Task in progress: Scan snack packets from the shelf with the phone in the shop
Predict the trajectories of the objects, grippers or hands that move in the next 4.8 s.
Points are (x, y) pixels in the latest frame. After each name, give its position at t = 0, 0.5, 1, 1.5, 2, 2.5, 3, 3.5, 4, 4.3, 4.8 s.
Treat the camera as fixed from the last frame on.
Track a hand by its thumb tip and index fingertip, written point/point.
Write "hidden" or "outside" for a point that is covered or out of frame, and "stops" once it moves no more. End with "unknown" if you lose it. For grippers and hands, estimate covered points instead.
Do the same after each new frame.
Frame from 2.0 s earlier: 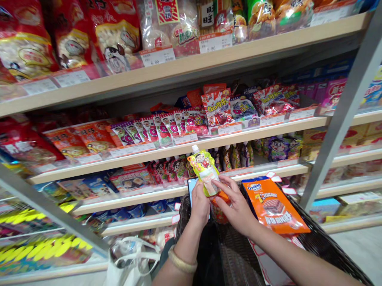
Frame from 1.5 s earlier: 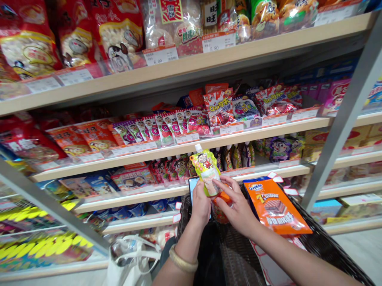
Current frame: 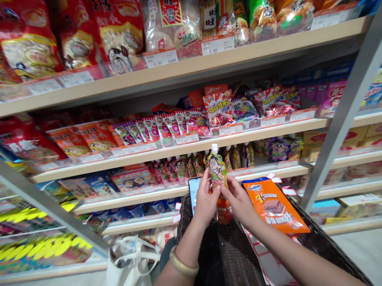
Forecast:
yellow-green spouted jelly pouch: (217, 169) (221, 176) (222, 182) (222, 183) (219, 179) (245, 180) (267, 157) (258, 155) (255, 150) (254, 148) (255, 153)
left hand: (221, 184)/(210, 168) (221, 187)/(212, 175) (225, 189)/(217, 181) (226, 188)/(216, 180) (223, 185)/(212, 179) (245, 186)/(247, 173) (258, 163)/(261, 161) (256, 157)/(253, 161) (258, 157)/(259, 157) (259, 159)/(262, 152) (272, 153)/(269, 147)
right hand: (220, 187)/(218, 178) (226, 187)/(220, 186) (232, 189)/(239, 172) (233, 190)/(236, 179) (228, 182)/(227, 169) (256, 180)/(247, 178) (273, 155)/(267, 154) (263, 157)/(260, 155) (259, 160)/(258, 162) (280, 149)/(276, 149) (288, 149)/(284, 149)

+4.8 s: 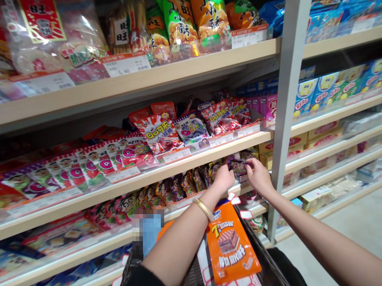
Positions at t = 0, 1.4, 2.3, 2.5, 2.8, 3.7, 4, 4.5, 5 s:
purple spouted jelly pouch: (239, 167) (160, 207) (164, 210) (165, 210) (165, 210) (167, 207) (159, 215) (154, 214) (151, 216)
left hand: (233, 171)/(231, 163) (164, 228)/(168, 214) (167, 229)/(170, 218) (167, 230)/(171, 218) (161, 228)/(169, 214) (162, 227)/(159, 217) (154, 228)/(159, 220) (146, 231)/(163, 221) (138, 228)/(155, 218)
right hand: (246, 165)/(243, 165) (155, 236)/(162, 220) (159, 240)/(166, 222) (160, 239)/(167, 221) (162, 237)/(168, 222) (163, 239)/(167, 218) (161, 246)/(163, 224) (158, 256)/(158, 231) (160, 263)/(153, 239)

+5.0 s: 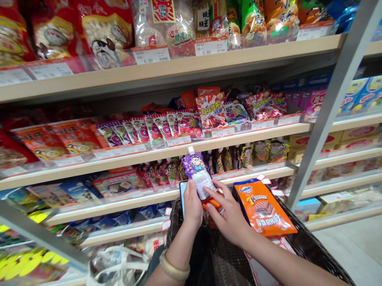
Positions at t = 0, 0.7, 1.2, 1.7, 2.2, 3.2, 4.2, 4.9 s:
purple spouted jelly pouch: (198, 173) (201, 173) (201, 173) (201, 173) (213, 173) (218, 185) (218, 185) (260, 169)
left hand: (192, 178)/(199, 178) (195, 178)/(203, 180) (195, 179)/(203, 180) (195, 179)/(203, 181) (207, 183)/(211, 173) (218, 188)/(210, 180) (216, 185)/(214, 178) (252, 194)/(261, 178)
right hand: (209, 205)/(203, 188) (210, 204)/(205, 186) (211, 204)/(206, 183) (211, 204)/(208, 183) (211, 195)/(214, 177) (225, 191)/(233, 173) (223, 185)/(219, 180) (269, 167)/(263, 167)

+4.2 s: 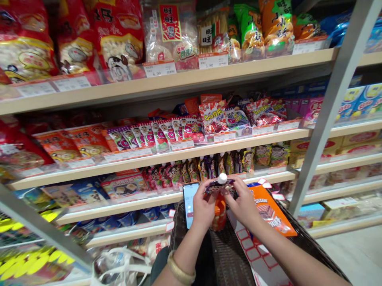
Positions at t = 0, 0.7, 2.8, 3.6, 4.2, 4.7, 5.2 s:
purple spouted jelly pouch: (220, 188) (261, 173) hidden hidden hidden hidden hidden
yellow-green spouted jelly pouch: (263, 156) (263, 156) (274, 157) (228, 166) (216, 176) stops
left hand: (218, 188)/(216, 181) (252, 197)/(261, 182) unknown
right hand: (224, 188)/(221, 183) (269, 171)/(264, 171) (282, 161)/(277, 161) (236, 168)/(235, 162) (219, 191)/(223, 171) stops

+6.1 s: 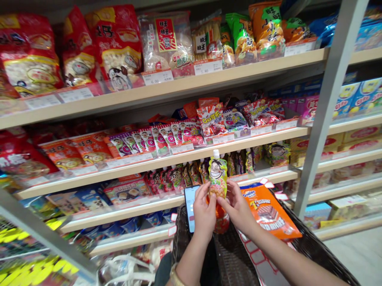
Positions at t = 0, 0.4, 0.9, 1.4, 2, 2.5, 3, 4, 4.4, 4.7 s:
yellow-green spouted jelly pouch: (218, 177) (207, 175) (207, 180) (207, 180) (208, 181) (208, 181) (211, 180) (223, 194) stops
left hand: (214, 193)/(211, 183) (214, 190)/(213, 184) (201, 189)/(211, 188) stops
right hand: (219, 197)/(222, 183) (217, 203)/(213, 187) (217, 209)/(209, 196) (217, 210)/(210, 193) (218, 210)/(211, 193) (218, 210)/(211, 194) (219, 204)/(217, 186) (230, 200)/(236, 187) (231, 202)/(228, 193) (231, 202)/(228, 194)

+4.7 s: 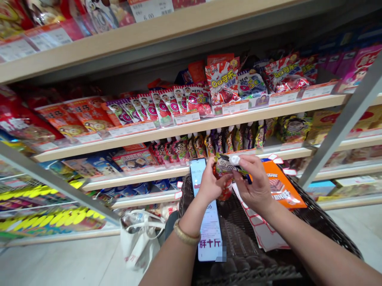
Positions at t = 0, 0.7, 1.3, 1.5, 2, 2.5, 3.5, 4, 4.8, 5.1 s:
yellow-green spouted jelly pouch: (228, 166) (227, 167) (227, 165) (227, 164) (229, 155) (233, 149) (285, 134) (269, 132) (269, 128) (269, 128)
left hand: (237, 172)/(224, 162) (237, 171)/(223, 162) (237, 171)/(223, 162) (236, 170)/(222, 163) (226, 168)/(221, 159) (227, 163)/(220, 154) (272, 144)/(274, 144) (268, 138)/(267, 139) (276, 138)/(274, 132) (283, 141)/(275, 131)
right hand: (237, 173)/(237, 163) (238, 174)/(234, 168) (237, 174)/(236, 164) (235, 174)/(239, 158) (234, 166)/(232, 167) (239, 159)/(237, 164) (292, 131)/(282, 131) (269, 131)/(270, 128) (299, 126)/(298, 124) (309, 130)/(304, 130)

